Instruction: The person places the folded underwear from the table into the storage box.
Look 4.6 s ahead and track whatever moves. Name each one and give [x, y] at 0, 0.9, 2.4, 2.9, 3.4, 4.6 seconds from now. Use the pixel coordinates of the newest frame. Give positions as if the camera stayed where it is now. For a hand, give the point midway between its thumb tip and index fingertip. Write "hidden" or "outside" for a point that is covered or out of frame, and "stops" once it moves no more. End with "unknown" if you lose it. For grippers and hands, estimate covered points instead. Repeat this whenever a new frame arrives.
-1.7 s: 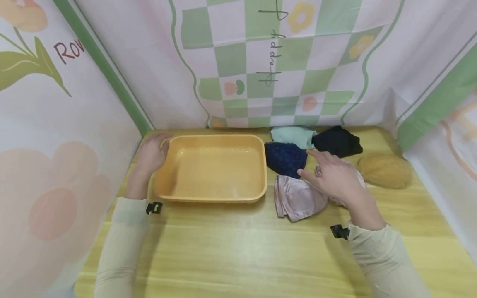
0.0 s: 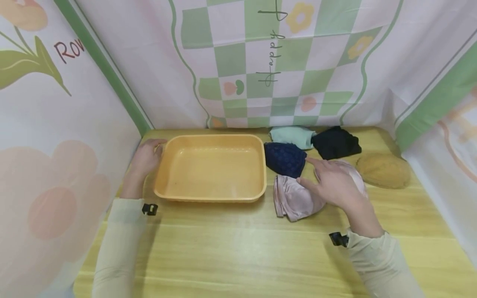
left hand: [173, 143] [171, 145] [171, 147] [173, 148] [173, 151] [169, 155]
right hand: [313, 169] [313, 172] [313, 181] [313, 183] [312, 183] [312, 187]

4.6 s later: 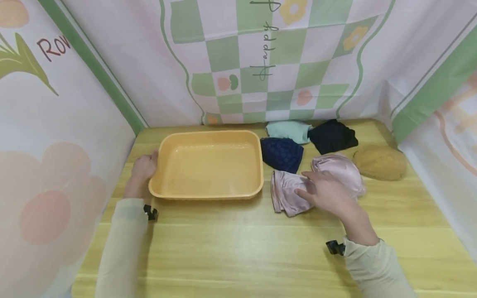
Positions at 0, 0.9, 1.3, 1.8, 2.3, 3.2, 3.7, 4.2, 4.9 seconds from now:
folded pink satin bra: [291, 193] [291, 193] [291, 193] [289, 189] [289, 187] [287, 172] [278, 165] [266, 160] [240, 163]
right hand: [309, 182] [308, 188] [308, 192] [309, 192] [309, 195] [306, 183] [297, 177] [285, 173] [259, 173]

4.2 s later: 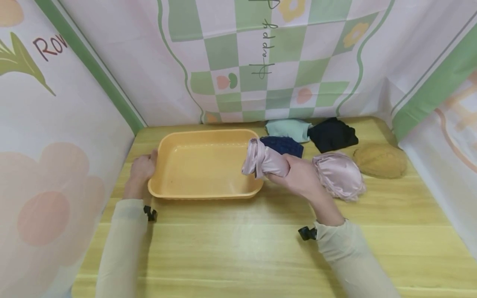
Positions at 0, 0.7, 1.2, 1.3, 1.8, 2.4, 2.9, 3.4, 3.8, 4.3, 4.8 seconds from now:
folded pink satin bra: [265, 160] [239, 163] [224, 168] [223, 170] [222, 176] [227, 178] stops
right hand: [285, 172] [259, 172] [245, 176] [244, 177] [243, 181] [245, 177] [251, 171] [261, 167] [266, 166] [276, 165] [288, 164]

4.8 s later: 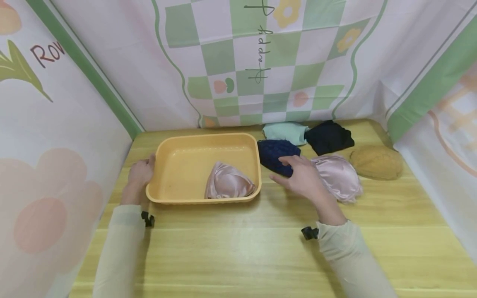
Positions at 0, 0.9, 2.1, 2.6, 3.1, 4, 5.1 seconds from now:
folded pink satin bra: [338, 177] [338, 177] [338, 177] [338, 177] [338, 177] [331, 177] [332, 161]
right hand: [285, 167] [309, 162] [333, 161] [343, 161] [349, 164] [344, 174] [346, 167]

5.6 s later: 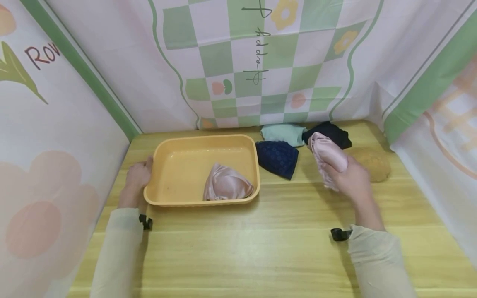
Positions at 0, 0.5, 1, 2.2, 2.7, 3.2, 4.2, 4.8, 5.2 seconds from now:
folded pink satin bra: [328, 157] [313, 156] [300, 154] [273, 148] [261, 146] [248, 145] [232, 148] [229, 160] [230, 160]
right hand: [341, 164] [326, 162] [313, 160] [287, 153] [275, 150] [263, 151] [246, 148] stops

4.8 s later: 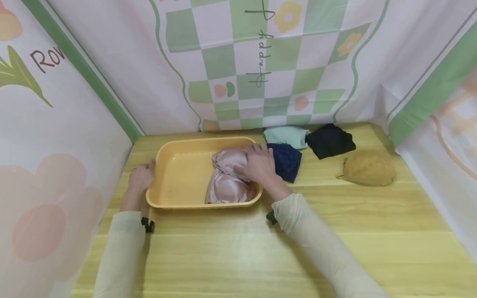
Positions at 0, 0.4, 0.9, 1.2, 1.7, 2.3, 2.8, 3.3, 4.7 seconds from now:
right hand: [249, 155] [250, 154] [251, 154] [253, 153] [261, 149] [268, 147] [277, 145] [285, 145] [288, 153]

